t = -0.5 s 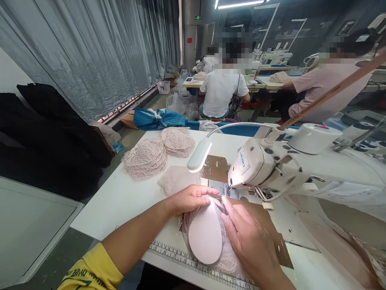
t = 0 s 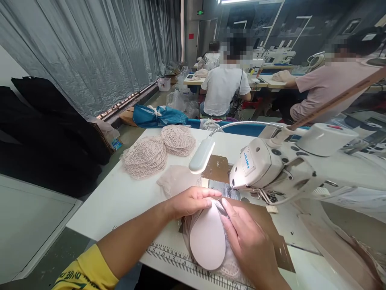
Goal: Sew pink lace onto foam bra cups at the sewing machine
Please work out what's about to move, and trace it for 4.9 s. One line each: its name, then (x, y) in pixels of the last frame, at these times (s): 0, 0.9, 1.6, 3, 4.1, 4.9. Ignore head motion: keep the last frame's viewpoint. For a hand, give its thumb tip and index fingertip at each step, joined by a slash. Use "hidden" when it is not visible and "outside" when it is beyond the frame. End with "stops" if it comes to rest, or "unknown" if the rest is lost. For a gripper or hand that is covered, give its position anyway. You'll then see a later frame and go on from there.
pink foam bra cup with lace: (210, 238) (215, 241) (213, 243) (211, 244) (213, 246) (205, 240)
black thread snips: (224, 211) (222, 210) (235, 221) (235, 222) (249, 223) (219, 246)
left hand: (218, 203)/(224, 195) (221, 207)/(225, 199) (208, 210)/(220, 198) (221, 213)/(221, 216) (219, 218)/(215, 221) (214, 195)/(203, 192)
right hand: (227, 218)/(224, 199) (233, 219)/(221, 201) (228, 218)/(227, 198) (233, 221)/(229, 205) (238, 217)/(242, 233) (213, 246)/(215, 248)

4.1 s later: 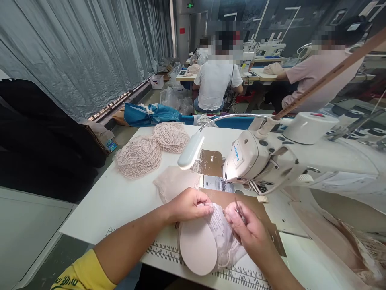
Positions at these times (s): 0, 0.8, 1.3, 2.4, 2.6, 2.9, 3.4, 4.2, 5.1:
pink foam bra cup with lace: (208, 239) (200, 234) (198, 234) (213, 222) (213, 220) (215, 218) (207, 201) stops
black thread snips: (241, 214) (214, 238) (216, 209) (287, 214) stops
left hand: (213, 211)/(210, 214) (206, 189)/(196, 187) (201, 178)/(200, 182) (207, 189)/(211, 186) (208, 180)/(210, 179) (215, 218)/(222, 207) (208, 200)/(224, 191) (219, 197)/(219, 196) (216, 200)/(214, 202)
right hand: (231, 209)/(235, 224) (209, 239)/(210, 241) (209, 210)/(204, 200) (233, 213)/(229, 221) (234, 212)/(229, 219) (231, 210)/(224, 201) (231, 204)/(225, 194) (237, 205)/(227, 202) (239, 203)/(230, 202)

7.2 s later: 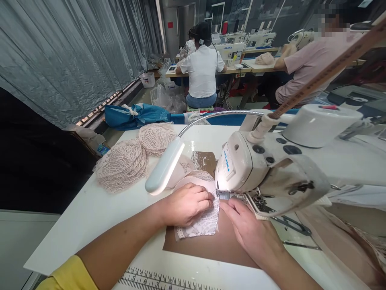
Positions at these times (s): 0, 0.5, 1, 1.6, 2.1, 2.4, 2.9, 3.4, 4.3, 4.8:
pink foam bra cup with lace: (197, 204) (196, 202) (196, 201) (196, 194) (196, 192) (196, 192) (197, 193) (196, 193) (196, 191) (195, 187)
left hand: (202, 211)/(211, 209) (204, 210)/(215, 205) (205, 215)/(220, 204) (203, 210)/(216, 198) (207, 212)/(216, 202) (213, 207)/(206, 210) (210, 204)/(204, 211) (213, 219)/(217, 215) (213, 212)/(219, 201) (207, 204)/(218, 199)
right hand: (243, 215)/(221, 205) (241, 211)/(222, 200) (235, 219)/(217, 212) (238, 214)/(222, 202) (231, 222)/(217, 216) (234, 218)/(222, 210) (222, 224)/(214, 219) (222, 231)/(215, 226) (237, 225)/(219, 215) (239, 215)/(219, 200)

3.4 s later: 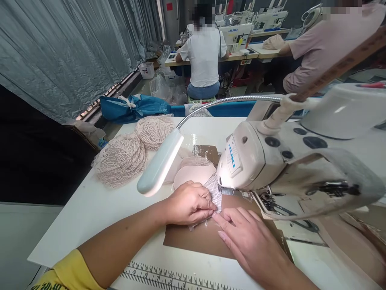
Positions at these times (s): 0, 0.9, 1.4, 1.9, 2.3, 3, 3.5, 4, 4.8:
pink foam bra cup with lace: (197, 188) (197, 186) (195, 182) (195, 179) (196, 196) (197, 195) (194, 193) stops
left hand: (215, 215)/(218, 211) (215, 208)/(221, 197) (209, 200)/(220, 194) (207, 196)/(216, 189) (207, 206)/(202, 200) (210, 222)/(203, 218) (210, 219)/(204, 217) (214, 217)/(212, 213) (215, 215)/(220, 198)
right hand: (224, 227)/(216, 222) (240, 221)/(220, 211) (242, 211)/(221, 195) (239, 209)/(221, 195) (240, 209)/(226, 196) (234, 214)/(223, 204) (224, 217)/(220, 224) (227, 222)/(224, 230) (231, 220)/(220, 214)

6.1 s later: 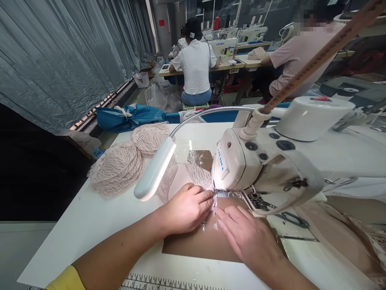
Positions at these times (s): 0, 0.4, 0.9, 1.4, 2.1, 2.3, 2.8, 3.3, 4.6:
pink foam bra cup with lace: (189, 188) (189, 186) (188, 180) (182, 177) (197, 239) (195, 230) (203, 256) (204, 269) (204, 253)
black thread snips: (287, 217) (287, 217) (287, 217) (266, 212) (264, 211) (270, 222) (261, 233) (219, 228) (226, 223)
left hand: (211, 210)/(215, 203) (210, 209)/(216, 200) (206, 198)/(211, 193) (198, 193)/(201, 189) (195, 223)/(194, 189) (195, 210)/(193, 186) (208, 221)/(202, 214) unknown
right hand: (225, 217)/(216, 208) (227, 213)/(217, 204) (224, 210)/(216, 198) (268, 214)/(256, 202) (270, 217)/(254, 202) (266, 220)/(251, 203) (251, 229)/(236, 210) (213, 223)/(206, 217) (216, 221)/(210, 216)

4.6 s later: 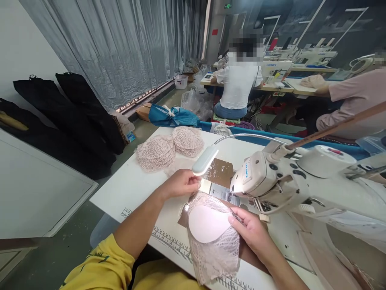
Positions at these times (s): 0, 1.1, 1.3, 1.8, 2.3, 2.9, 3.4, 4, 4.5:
pink foam bra cup with lace: (212, 232) (228, 244) (231, 250) (229, 249) (232, 250) (231, 252) (231, 259) (234, 259) (232, 256)
pink foam bra cup with lace: (179, 168) (184, 189) (181, 219) (177, 228) (181, 229) (181, 227) (181, 217) (186, 216) (189, 218)
black thread snips: (236, 217) (238, 247) (240, 227) (225, 212) (222, 210) (222, 212) (221, 209) (227, 208) (219, 207)
left hand: (198, 188)/(198, 187) (203, 185)/(203, 185) (204, 201)/(202, 199) (213, 213)/(211, 205) (215, 212)/(214, 210) (206, 217)/(209, 212) (203, 204)/(203, 202) (213, 208)/(211, 208) (216, 213)/(210, 212)
right hand: (228, 214)/(221, 211) (245, 250)/(241, 255) (232, 229)/(227, 220) (217, 209)/(215, 212) (221, 213)/(217, 206) (216, 210)/(214, 206) (213, 209)/(212, 208) (223, 208)/(217, 202) (217, 207)/(213, 208)

